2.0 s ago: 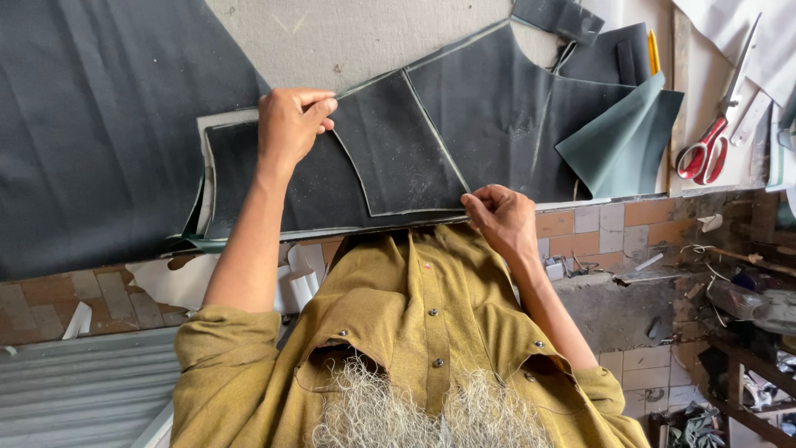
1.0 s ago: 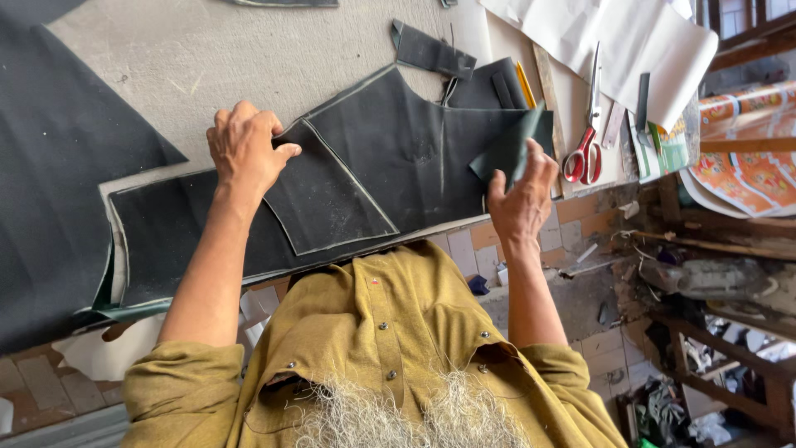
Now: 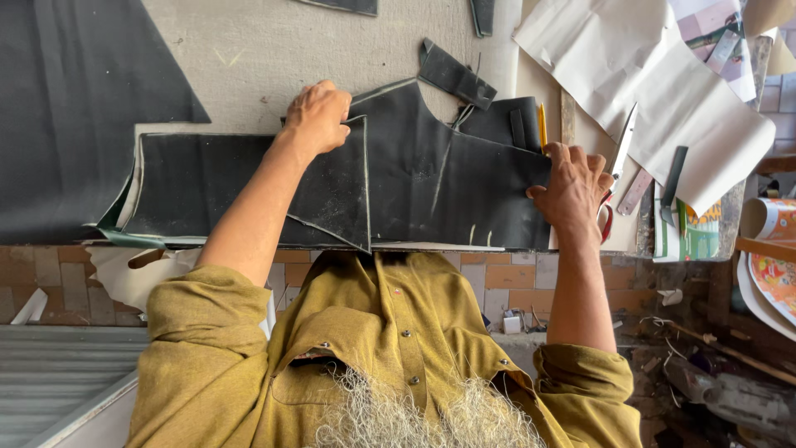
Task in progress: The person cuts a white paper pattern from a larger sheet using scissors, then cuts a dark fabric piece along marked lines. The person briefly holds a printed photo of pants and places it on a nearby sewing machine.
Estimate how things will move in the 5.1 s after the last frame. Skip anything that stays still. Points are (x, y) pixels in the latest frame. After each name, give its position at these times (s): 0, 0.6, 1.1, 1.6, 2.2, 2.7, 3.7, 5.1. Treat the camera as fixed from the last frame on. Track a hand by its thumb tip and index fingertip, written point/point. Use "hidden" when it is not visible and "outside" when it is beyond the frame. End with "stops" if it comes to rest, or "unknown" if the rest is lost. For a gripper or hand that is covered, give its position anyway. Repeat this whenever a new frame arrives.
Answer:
small dark trapezoid fabric piece: (336, 193) (340, 236) (200, 204) (209, 105) (194, 80) (178, 86) (223, 106) (178, 80)
curved dark fabric trouser panel: (442, 184) (426, 206) (338, 168) (303, 104) (333, 97) stops
left hand: (344, 134)/(341, 121) (346, 218)/(336, 230) (153, 144)/(119, 139) (180, 44)/(167, 26) (165, 33)/(139, 9) (166, 9)/outside (184, 52)/(184, 35) (216, 151)/(213, 137)
right hand: (530, 196)/(551, 148) (541, 195)/(555, 189) (480, 176)/(493, 163) (409, 112)/(425, 102) (362, 100)/(388, 41) (198, 133)/(214, 134) (265, 158)/(277, 162) (239, 130)/(255, 139)

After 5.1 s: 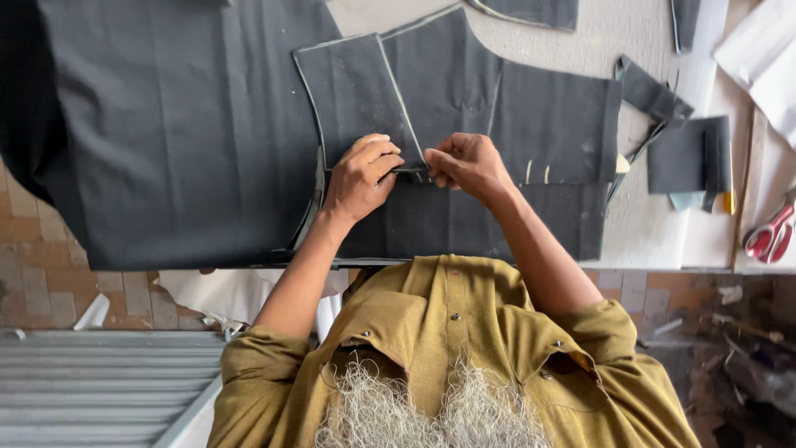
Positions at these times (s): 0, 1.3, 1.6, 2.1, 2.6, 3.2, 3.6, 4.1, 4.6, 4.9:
small dark trapezoid fabric piece: (357, 100) (444, 105) (451, 123) (451, 119) (457, 120) (433, 190) (433, 190) hidden hidden hidden
curved dark fabric trouser panel: (498, 112) (498, 112) (498, 112) (523, 102) (528, 82) (509, 188) (508, 186) (407, 156) (398, 152) (520, 119)
long dark fabric panel: (448, 224) (448, 224) (448, 224) (448, 224) (448, 224) (448, 224) (355, 184) (361, 203) (378, 189) (526, 137)
left hand: (395, 173)/(400, 159) (509, 161)/(505, 149) (407, 127)/(383, 141) (404, 110)/(387, 96) (418, 96)/(404, 57) (371, 189)/(340, 160) (358, 192)/(321, 184) (335, 171)/(333, 183) (360, 193)/(332, 179) (540, 216)/(543, 173)
right hand: (427, 151)/(433, 159) (590, 187)/(597, 183) (603, 158)/(621, 156) (572, 127)/(597, 112) (581, 81)/(608, 56) (570, 206)/(595, 208) (557, 208)/(584, 209) (430, 223)/(431, 201) (433, 200)/(444, 173) (516, 165)/(514, 149)

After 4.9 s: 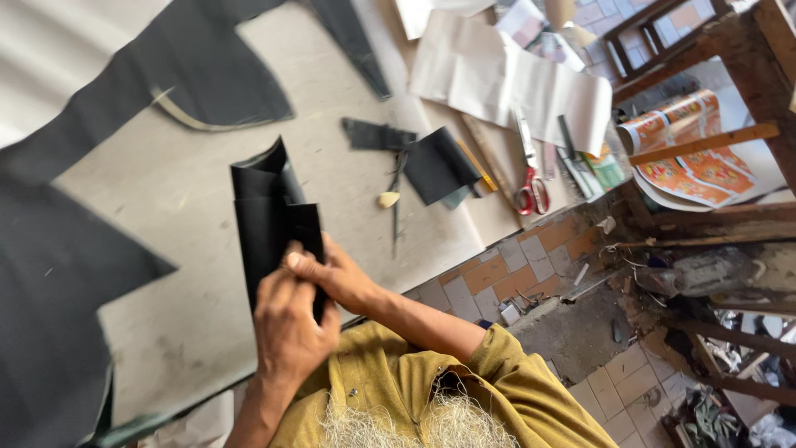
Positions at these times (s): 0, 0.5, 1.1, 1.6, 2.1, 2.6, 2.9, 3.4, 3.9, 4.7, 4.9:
curved dark fabric trouser panel: (274, 218) (501, 170) (536, 134) outside outside stops
long dark fabric panel: (274, 236) (501, 176) (534, 136) outside outside stops
white paper pattern with curved end: (56, 56) (56, 56) (56, 56) (56, 56) (56, 56) (43, 50) (83, 150) (219, 280) (178, 279) stops
creased white paper sheet: (510, 85) (510, 85) (451, 61) outside (490, 30) stops
grey stone weight: outside outside outside outside outside outside (305, 52) (333, 101) stops
printed photos of green pants: (532, 27) (532, 27) (532, 27) (532, 27) (532, 27) (532, 27) (532, 27) (532, 27) (532, 27) (529, 69) (539, 74)
left hand: (330, 294)/(310, 257) (405, 127)/(385, 102) outside outside (43, 81)/outside outside (30, 254)/outside (213, 315)/(175, 311) (258, 295)/(239, 293) (259, 269)/(245, 266) (254, 264)/(237, 256)
right hand: (294, 257)/(294, 240) (508, 187)/(507, 179) (535, 150)/(539, 141) outside outside outside (310, 66)/(294, 24) outside unknown

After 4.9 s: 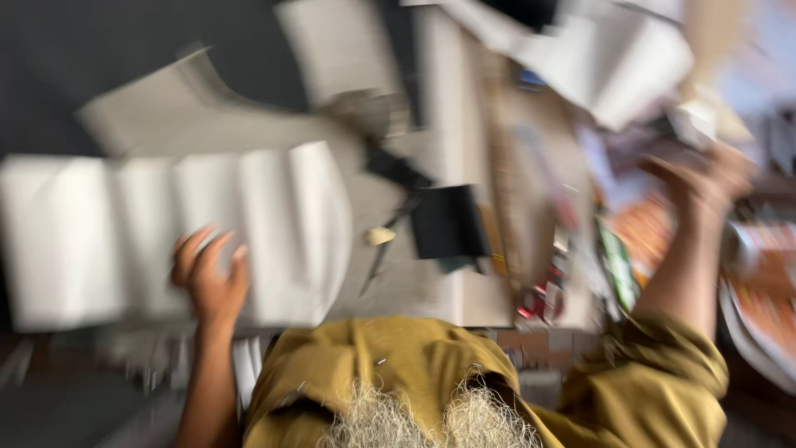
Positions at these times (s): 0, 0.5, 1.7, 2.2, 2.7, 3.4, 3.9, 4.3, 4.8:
printed photos of green pants: (647, 156) (634, 156) (288, 291) (286, 295) (262, 306) (258, 302) (251, 301) (266, 279) (276, 266)
left hand: (241, 248)/(229, 235) (198, 299)/(183, 288) (217, 313)/(223, 292) (214, 319)/(217, 297) (223, 331)/(222, 296) (222, 333)/(221, 292) (202, 337)/(208, 329) (233, 338)/(232, 335) (255, 341)/(261, 336)
right hand: (640, 163)/(692, 141) (658, 210)/(684, 185) (315, 281)/(324, 263) (320, 277)/(330, 255) (297, 297)/(310, 269) (292, 298)/(301, 271) (300, 322)/(310, 312) (305, 283)/(315, 280) (306, 247)/(319, 247)

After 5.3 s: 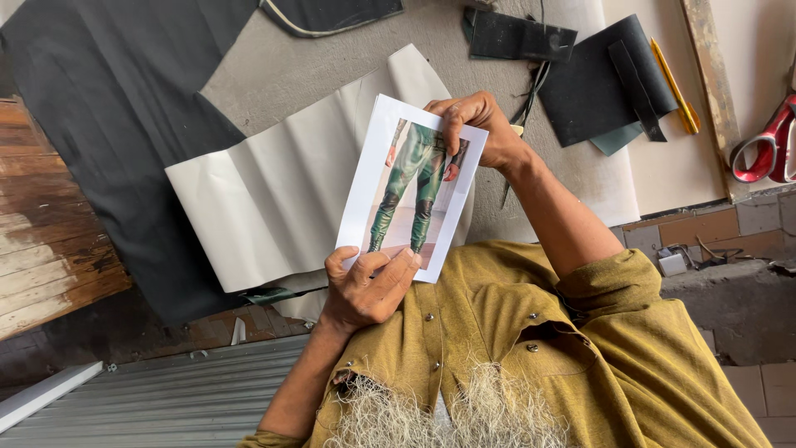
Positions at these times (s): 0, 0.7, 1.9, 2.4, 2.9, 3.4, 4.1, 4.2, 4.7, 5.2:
printed photos of green pants: (410, 187) (390, 210) (398, 231) (398, 230) (397, 229) (408, 237) (465, 234) (468, 229) (467, 211) (466, 208)
left hand: (412, 267)/(415, 261) (365, 261)/(365, 259) (367, 248)/(368, 250) (368, 247)/(370, 251) (367, 245)/(368, 246) (382, 251)/(381, 243) (432, 245)/(430, 237) (436, 240)/(434, 232) (434, 220)/(428, 215) (435, 218)/(429, 217)
right hand: (438, 161)/(450, 153) (433, 171)/(431, 163) (448, 217)/(449, 201) (448, 215)/(447, 198) (447, 213)/(447, 196) (442, 223)/(438, 199) (501, 217)/(497, 190) (504, 212)/(501, 186) (503, 195)/(496, 172) (506, 193)/(497, 171)

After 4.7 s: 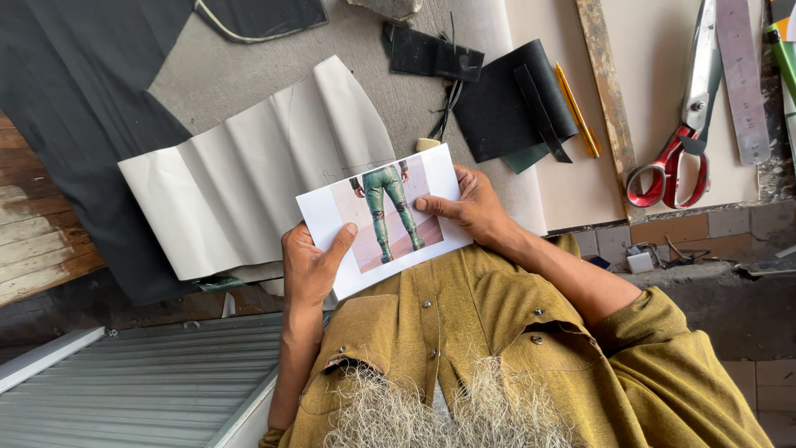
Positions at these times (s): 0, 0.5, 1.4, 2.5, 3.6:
right hand: (419, 205)/(420, 182) (421, 204)/(420, 180) (424, 203)/(423, 179) (431, 207)/(427, 180) (442, 259)/(447, 232)

